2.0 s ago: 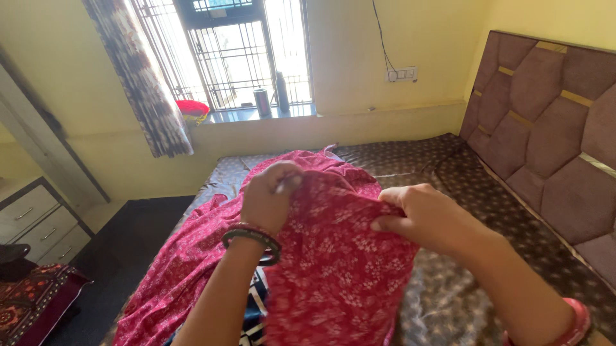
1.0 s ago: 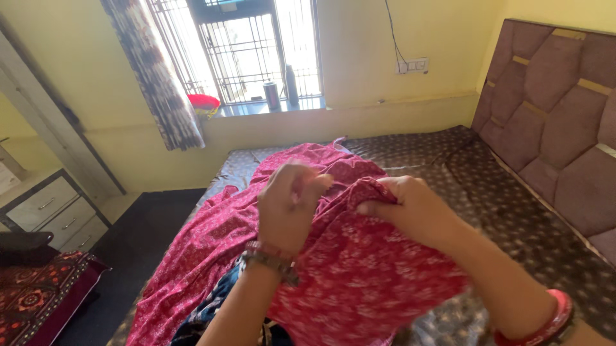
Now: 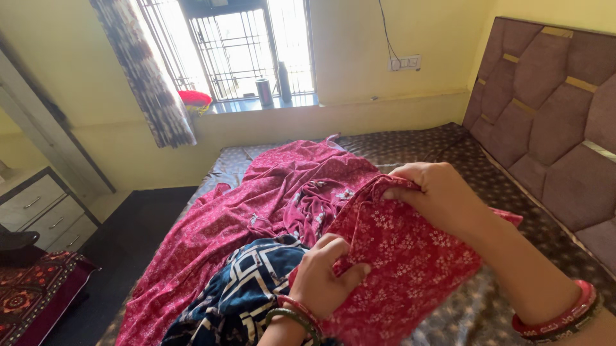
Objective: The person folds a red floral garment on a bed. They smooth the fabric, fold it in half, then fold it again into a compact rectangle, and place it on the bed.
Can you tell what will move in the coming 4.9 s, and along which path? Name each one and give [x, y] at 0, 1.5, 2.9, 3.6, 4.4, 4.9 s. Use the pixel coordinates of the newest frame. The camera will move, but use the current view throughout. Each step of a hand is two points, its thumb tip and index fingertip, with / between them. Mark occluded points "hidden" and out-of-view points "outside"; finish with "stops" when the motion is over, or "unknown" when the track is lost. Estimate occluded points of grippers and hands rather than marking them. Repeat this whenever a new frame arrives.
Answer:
red floral garment: [399, 259] [381, 292] [376, 290] [415, 339] [418, 327] outside
left hand: [367, 270]/[347, 256] [369, 226]/[375, 222] [316, 288]/[312, 265] [318, 266]/[315, 258] [376, 340]/[358, 260] [377, 314]/[362, 281]
right hand: [385, 194]/[381, 181] [417, 234]/[425, 246] [435, 270]/[421, 250] [457, 237]/[448, 247] [477, 321]/[437, 270] outside/[419, 289]

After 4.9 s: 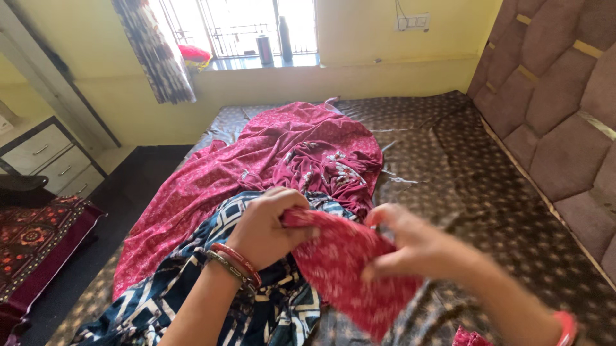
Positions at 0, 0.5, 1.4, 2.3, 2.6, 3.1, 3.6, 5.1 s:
red floral garment: [351, 267] [301, 250] [307, 252] [345, 251] [376, 285] [464, 327] outside [363, 282]
small folded red floral cloth: [470, 338] [470, 338] [470, 338] [470, 338] [470, 338] [470, 338] [470, 338] [379, 231]
left hand: [315, 237]/[306, 209] [283, 199]/[277, 173] [273, 206]/[272, 158] [345, 241]/[316, 188] [376, 274]/[380, 244] [458, 315]/[451, 301] outside [348, 270]/[357, 255]
right hand: [371, 275]/[367, 225] [332, 264]/[298, 237] [348, 288]/[301, 253] [358, 252]/[355, 227] [395, 288]/[397, 264] [495, 328]/[496, 317] outside [378, 275]/[359, 263]

